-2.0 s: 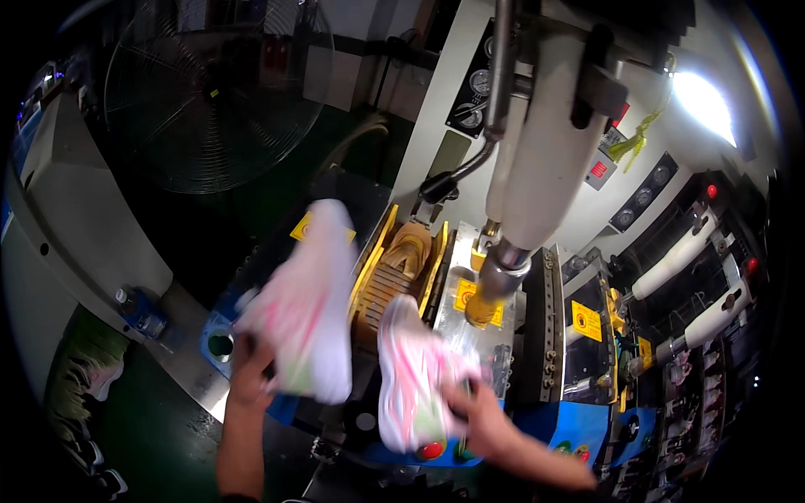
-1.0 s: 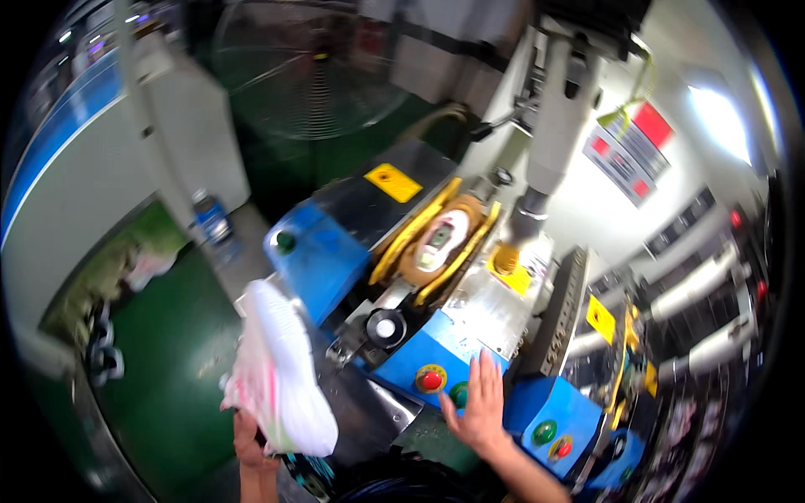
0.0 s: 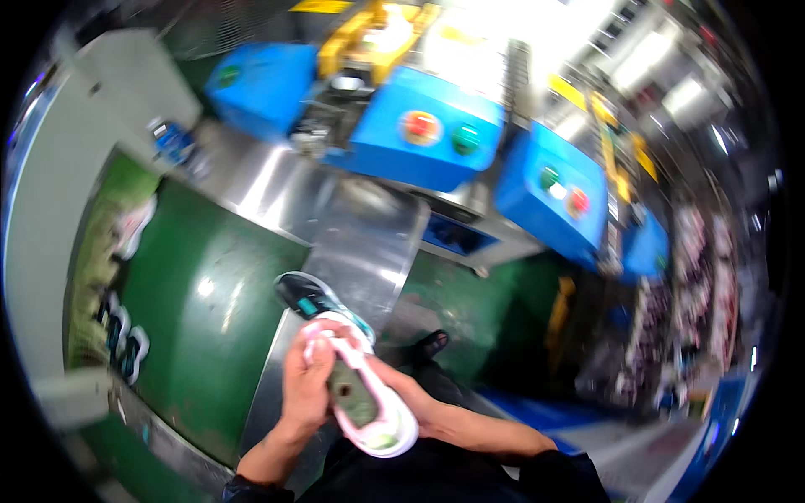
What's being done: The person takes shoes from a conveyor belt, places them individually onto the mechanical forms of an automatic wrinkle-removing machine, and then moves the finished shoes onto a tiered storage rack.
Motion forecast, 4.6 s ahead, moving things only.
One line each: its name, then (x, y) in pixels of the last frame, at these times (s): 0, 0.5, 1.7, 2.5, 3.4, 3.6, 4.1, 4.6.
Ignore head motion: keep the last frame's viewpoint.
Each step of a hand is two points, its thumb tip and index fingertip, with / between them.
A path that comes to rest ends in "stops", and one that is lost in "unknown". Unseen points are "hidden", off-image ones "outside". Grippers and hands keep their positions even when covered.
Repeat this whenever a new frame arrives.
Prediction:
pink and white sneaker: (358, 392) (492, 399) outside hidden hidden hidden hidden hidden
black and teal sneaker: (321, 306) (321, 306) (321, 306) (321, 306) (296, 486) (320, 490) hidden hidden
black and teal sneaker: (133, 355) (133, 355) (133, 355) (133, 355) (148, 401) (149, 416) (220, 396) (394, 277)
left hand: (328, 343)/(338, 330) (493, 422)/(496, 407) outside (286, 352)/(262, 369) (294, 492)/(279, 496) (323, 496)/outside (226, 428)/(208, 421) (389, 298)/(360, 270)
right hand: (372, 363)/(338, 373) (582, 487)/(596, 487) outside (335, 453)/(328, 449) (152, 400)/(136, 382) (153, 413)/(143, 396) (248, 408)/(248, 382) (431, 294)/(421, 273)

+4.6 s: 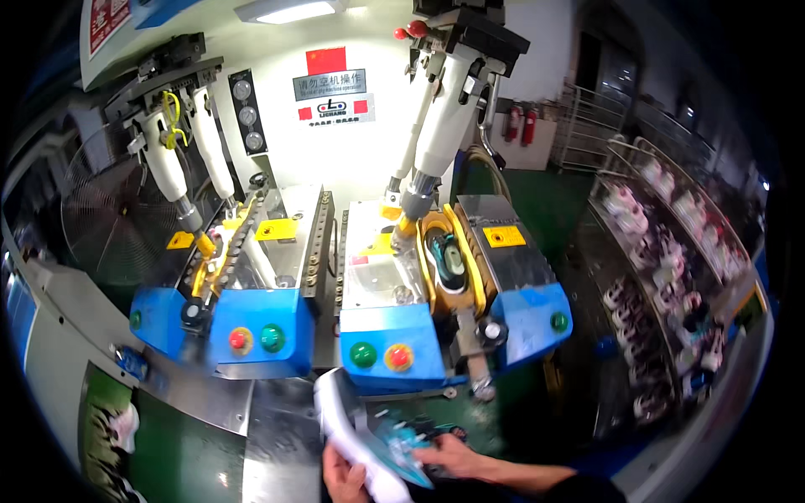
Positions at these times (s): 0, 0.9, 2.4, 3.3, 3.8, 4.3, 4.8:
black and teal sneaker: (375, 443) (536, 308) (457, 246) stops
black and teal sneaker: (444, 258) (462, 275) (326, 466) outside outside outside hidden
pink and white sneaker: (123, 428) (123, 428) (123, 428) (123, 428) (129, 412) outside outside
left hand: (363, 461)/(344, 438) (459, 281)/(440, 267) (301, 484)/(304, 479) outside outside outside outside/(250, 483)
right hand: (413, 454)/(407, 436) (562, 341)/(556, 327) (327, 360)/(321, 334) outside/(248, 497) (126, 418)/(113, 402) outside outside/(280, 500)

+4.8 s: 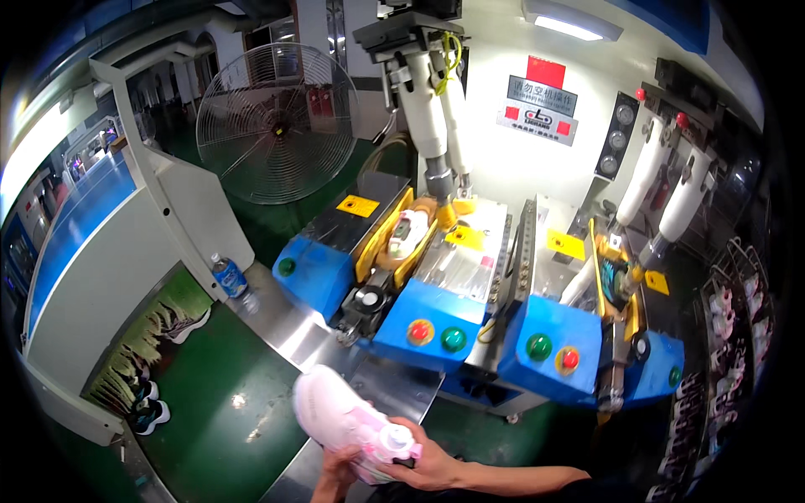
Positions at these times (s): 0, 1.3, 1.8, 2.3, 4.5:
pink and white sneaker: (407, 234) (277, 343) (299, 354) (345, 391) hidden
pink and white sneaker: (356, 425) (425, 234) (419, 227) (416, 229) hidden
left hand: (357, 452)/(360, 409) (254, 356)/(263, 353) (266, 374)/(275, 368) (316, 423)/(313, 399) unknown
right hand: (380, 471)/(386, 423) (425, 234)/(442, 226) (413, 234)/(431, 235) (435, 404)/(446, 361) unknown

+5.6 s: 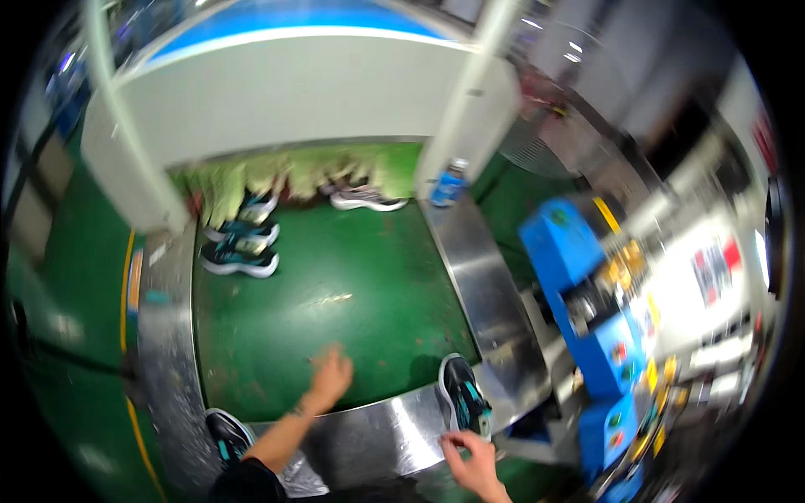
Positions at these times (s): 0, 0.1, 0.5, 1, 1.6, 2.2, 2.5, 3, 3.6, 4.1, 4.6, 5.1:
black and teal sneaker: hidden hidden hidden hidden (673, 420) (647, 414) (668, 440) (582, 440) (565, 439) (543, 445) (382, 424) (281, 442)
black and teal sneaker: (464, 397) (464, 397) (464, 397) (464, 397) (464, 397) (464, 397) (464, 397) (464, 397) (464, 397) (464, 397) (487, 389) (328, 450)
black and teal sneaker: (239, 259) (239, 259) (241, 252) (463, 388) (617, 472) (630, 494) (646, 464) (648, 412) (671, 418) hidden hidden hidden
left hand: (346, 362)/(338, 348) (297, 342)/(282, 329) (274, 346)/(258, 335) (348, 364)/(332, 332) (604, 464)/(609, 439) (648, 412)/(647, 392) (649, 445)/(641, 425) (558, 456)/(544, 447) (542, 446)/(534, 444) (528, 470)/(501, 455) (399, 445)/(360, 428) (302, 468)/(262, 453)
right hand: (445, 443)/(447, 436) (432, 385)/(438, 377) (254, 267)/(260, 242) (465, 421)/(467, 407) (597, 493)/(597, 482) outside (636, 481)/(629, 478) (639, 411)/(645, 414) (645, 416)/(659, 406) (545, 440)/(549, 425) (485, 409)/(503, 377) (339, 479)/(343, 439)

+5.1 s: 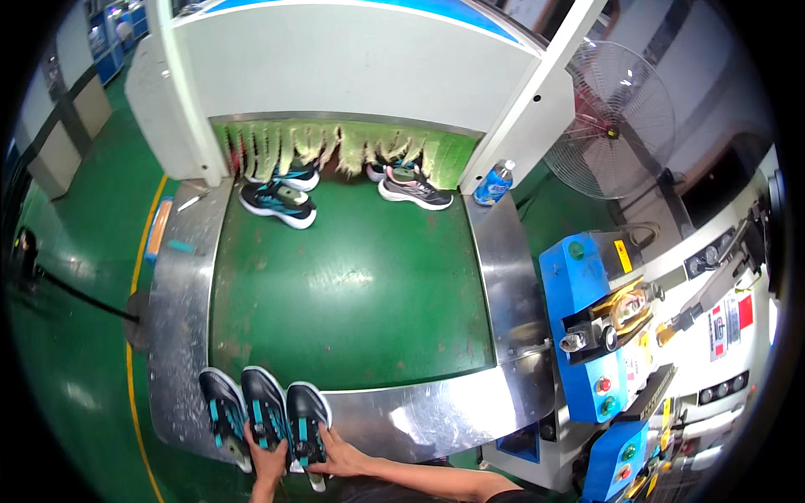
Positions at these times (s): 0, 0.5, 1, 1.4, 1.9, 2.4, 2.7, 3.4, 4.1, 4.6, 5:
black and teal sneaker: (265, 415) (254, 392) stops
black and teal sneaker: (309, 430) (300, 408) stops
pink and white sneaker: (630, 308) (630, 308) (630, 308) (630, 308) (630, 308) (616, 312) (623, 276) (513, 309) (621, 435) outside hidden
black and pink sneaker: (415, 190) (415, 190) (410, 335) (452, 406) (583, 429) (632, 380) (628, 342) (622, 315) (668, 382) hidden hidden
left hand: (281, 443)/(245, 422) (294, 307)/(287, 285) (299, 304)/(287, 287) (430, 386)/(438, 387) (570, 383)/(564, 361) (617, 311)/(616, 299) (601, 272)/(598, 266) (471, 323)/(466, 312) (578, 424)/(569, 407) unknown
right hand: (314, 461)/(326, 422) (399, 223)/(397, 185) (413, 345)/(426, 326) (484, 437)/(518, 400) (565, 449)/(572, 433) (611, 415)/(608, 409) (624, 361)/(614, 363) (616, 306)/(625, 318) (597, 460)/(593, 433) outside outside

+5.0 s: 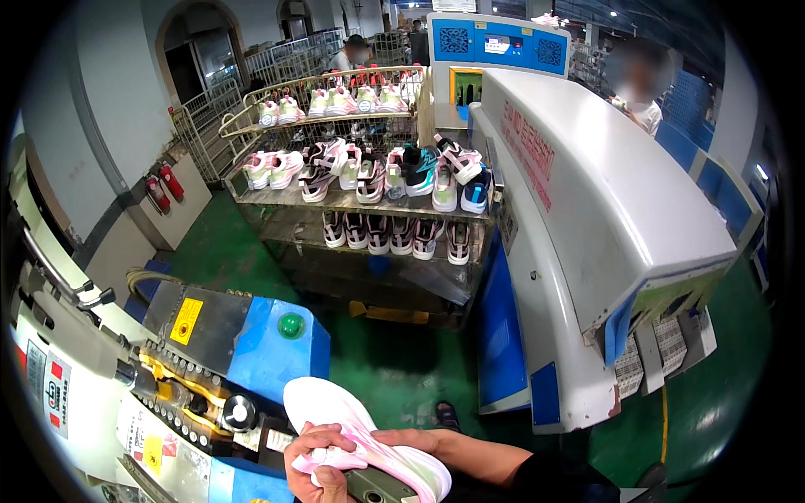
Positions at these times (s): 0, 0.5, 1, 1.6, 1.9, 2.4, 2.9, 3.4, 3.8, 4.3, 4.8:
pink and white sneaker: (365, 450) (386, 316) (413, 315) (674, 176) hidden hidden hidden hidden hidden hidden hidden
black and teal sneaker: hidden hidden (204, 410) (204, 410) (204, 410) (204, 410) (204, 410) (204, 410) (204, 410) (204, 410) (230, 425)
black and teal sneaker: hidden hidden hidden hidden hidden hidden hidden hidden hidden outside (375, 418)
left hand: (340, 453)/(336, 436) (335, 335)/(341, 333) (489, 445)/(490, 412) (427, 497)/(436, 493) (465, 486)/(466, 475) outside unknown
right hand: (370, 433)/(346, 456) (452, 362)/(387, 315) (398, 393)/(396, 359) (666, 173)/(680, 154) (643, 208)/(651, 183) outside unknown

